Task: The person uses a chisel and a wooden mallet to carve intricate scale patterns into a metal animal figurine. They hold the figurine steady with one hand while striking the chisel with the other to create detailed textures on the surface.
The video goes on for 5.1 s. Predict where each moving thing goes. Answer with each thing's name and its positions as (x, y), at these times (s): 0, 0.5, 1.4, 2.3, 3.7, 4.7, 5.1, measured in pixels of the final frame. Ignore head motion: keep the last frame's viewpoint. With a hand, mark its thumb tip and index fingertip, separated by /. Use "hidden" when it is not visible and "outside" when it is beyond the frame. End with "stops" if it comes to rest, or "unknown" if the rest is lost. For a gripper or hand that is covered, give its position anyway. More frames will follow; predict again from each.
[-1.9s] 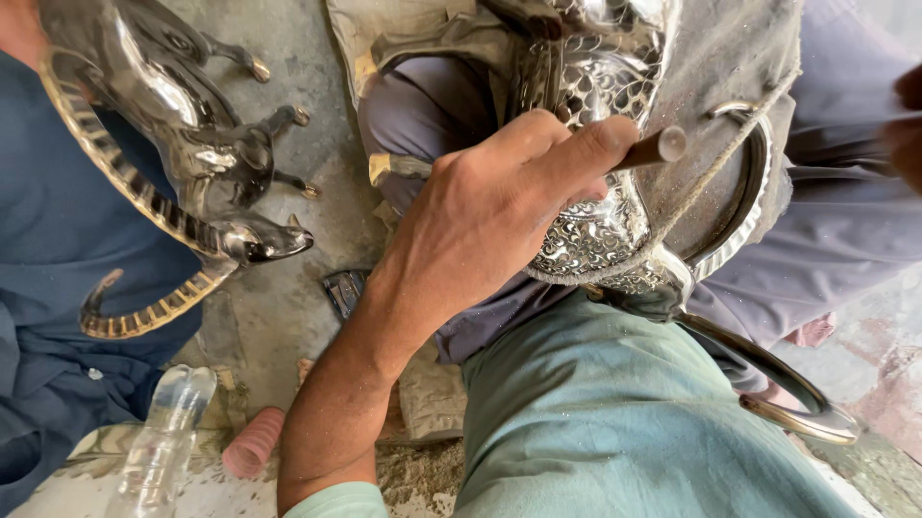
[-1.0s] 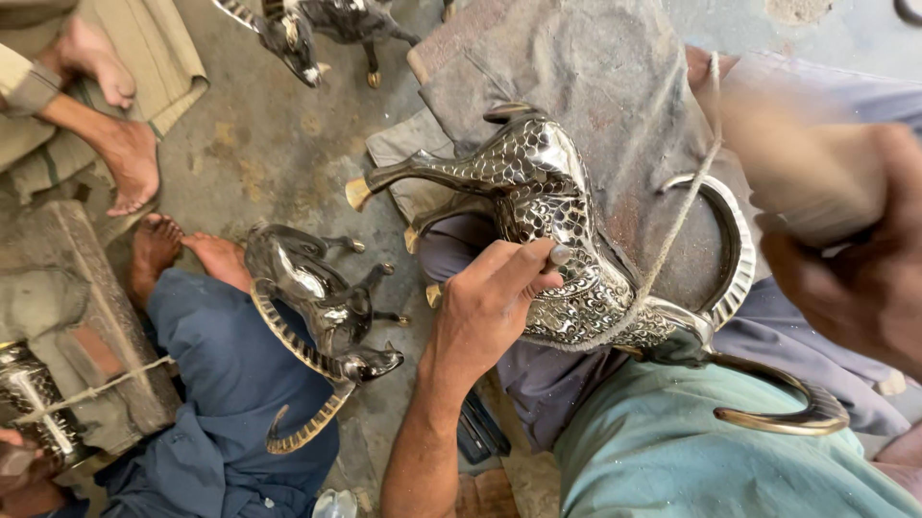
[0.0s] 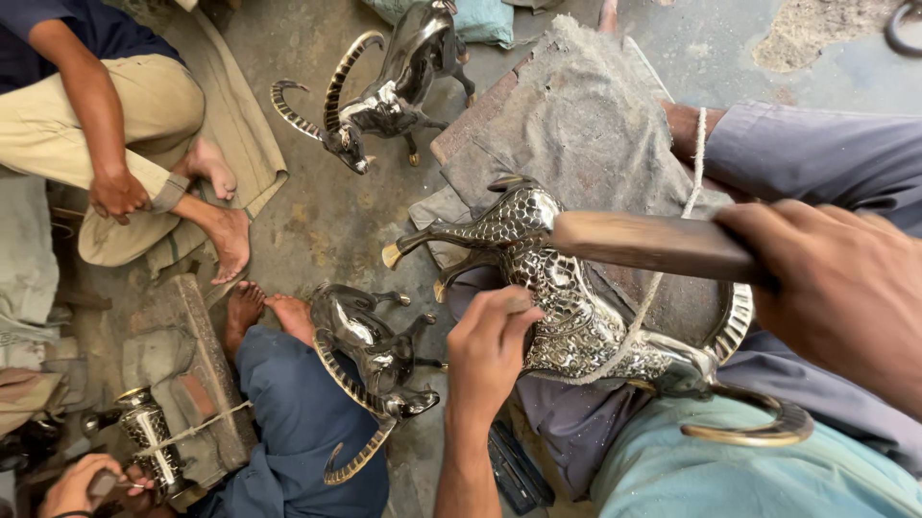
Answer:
small metal chisel: (517, 307) (500, 312) hidden hidden (519, 329) hidden hidden
flat wooden mallet: (670, 245) (858, 280) (547, 309) (585, 291) (627, 218) (571, 266) (579, 239)
left hand: (529, 309)/(519, 295) (530, 310)/(502, 293) (559, 332)/(534, 325) (572, 344)/(571, 338) (549, 311)/(519, 312) (585, 327)/(562, 315) (566, 316)/(558, 318)
right hand: (762, 278)/(746, 218) (819, 331)/(852, 288) (647, 272)/(590, 215) (664, 281)/(591, 237) (723, 197)/(654, 154) (654, 201)/(568, 172) (639, 189)/(555, 171)

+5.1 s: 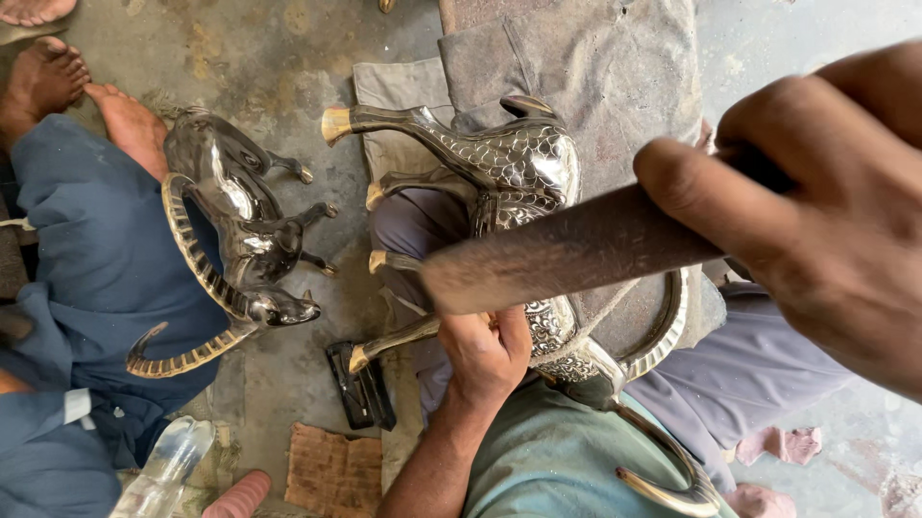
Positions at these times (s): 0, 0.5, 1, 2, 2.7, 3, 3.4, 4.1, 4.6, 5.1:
small metal chisel: hidden hidden hidden hidden (429, 273) (542, 268) (552, 277) (543, 278) (539, 285) (529, 285)
flat wooden mallet: (612, 237) (586, 257) (591, 259) (612, 340) (719, 293) (726, 262) (647, 247) (626, 276) (602, 283) (600, 279)
left hand: (508, 288)/(497, 286) (511, 287)/(497, 278) (516, 290)/(496, 278) (502, 288)/(493, 284) (472, 287)/(451, 268) (553, 289)/(556, 246) (554, 300)/(560, 260) (547, 300)/(554, 262) (543, 300)/(556, 265) (529, 305)/(540, 267)
right hand: (710, 214)/(646, 141) (700, 229)/(665, 159) (717, 242)/(678, 165) (710, 282)/(699, 229) (677, 359)/(713, 354) (659, 346)/(698, 321) (652, 337)/(703, 305) (654, 363)/(700, 323) (656, 364)/(696, 318) (655, 378)/(685, 325)

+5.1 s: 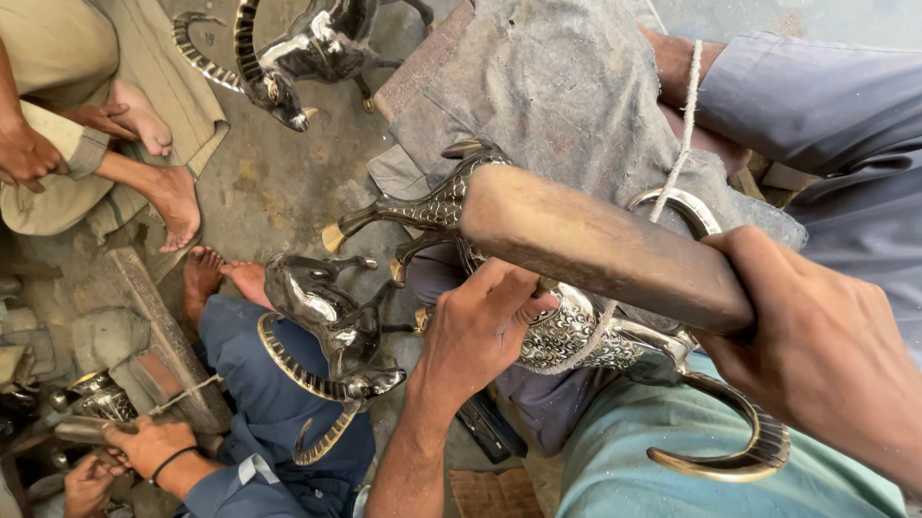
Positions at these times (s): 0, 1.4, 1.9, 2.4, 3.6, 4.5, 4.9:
small metal chisel: (540, 288) hidden (509, 287) (518, 283) hidden hidden (483, 293)
flat wooden mallet: (612, 252) hidden hidden (646, 165) (559, 204) (614, 207) (650, 239)
left hand: (550, 305)/(541, 268) (536, 292)/(510, 278) (537, 290)/(507, 271) (544, 290)/(513, 268) (521, 299)/(505, 292) (515, 298)/(508, 300) (513, 296)/(502, 295)

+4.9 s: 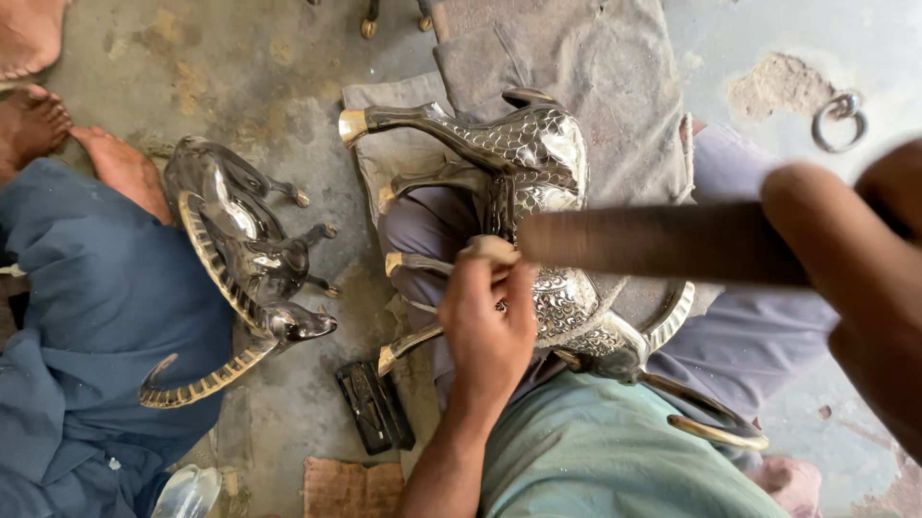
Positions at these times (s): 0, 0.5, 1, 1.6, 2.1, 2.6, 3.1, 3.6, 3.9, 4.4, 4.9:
small metal chisel: (493, 252) (391, 380) (458, 350) (494, 193) (602, 168) (597, 182) (599, 184) (591, 193) (599, 191) (603, 194) (588, 157)
flat wooden mallet: (684, 242) (812, 346) (776, 371) (743, 212) (674, 204) (703, 193) (795, 172) (704, 207) (777, 163) (747, 182) (723, 118)
left hand: (525, 263)/(511, 260) (429, 377)/(412, 367) (491, 351)/(477, 343) (525, 212)/(505, 185) (600, 205)/(602, 151) (601, 209)/(600, 169) (595, 216)/(600, 169) (588, 223)/(596, 181) (584, 219)/(604, 177) (597, 221)/(607, 181) (601, 195)/(586, 150)
right hand: (787, 270)/(760, 209) (752, 418)/(742, 352) (742, 425)/(751, 356) (732, 290)/(763, 239) (726, 253)/(726, 174) (755, 233)/(785, 163) (775, 236)/(767, 160) (771, 239)/(767, 163) (776, 216)/(790, 143) (762, 228)/(755, 169) (717, 188)/(712, 127)

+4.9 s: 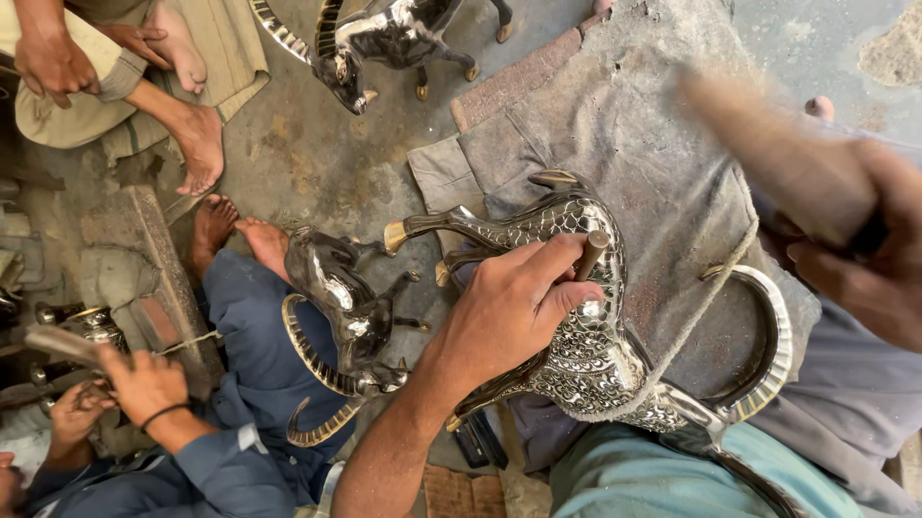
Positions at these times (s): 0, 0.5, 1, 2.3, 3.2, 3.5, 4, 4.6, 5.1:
small metal chisel: (589, 256) (583, 250) (588, 260) (591, 262) (546, 245) (536, 239) (564, 235) (563, 241) (568, 245)
flat wooden mallet: (785, 161) (724, 216) (724, 221) (763, 192) (745, 65) (737, 156) (756, 106) (755, 123) (758, 134)
left hand: (604, 296)/(588, 248) (599, 288)/(585, 234) (600, 290)/(584, 248) (597, 295)/(592, 246) (573, 266)/(550, 260) (564, 257)/(547, 249) (581, 265)/(561, 235) (581, 269)/(563, 244) (580, 274)/(563, 249)
right hand: (788, 243)/(769, 175) (804, 233)/(776, 171) (817, 242)/(788, 163) (847, 240)/(806, 172) (842, 144)/(749, 91) (842, 138)/(782, 94) (861, 155)/(779, 95) (877, 183)/(787, 119) (866, 199)/(780, 135)

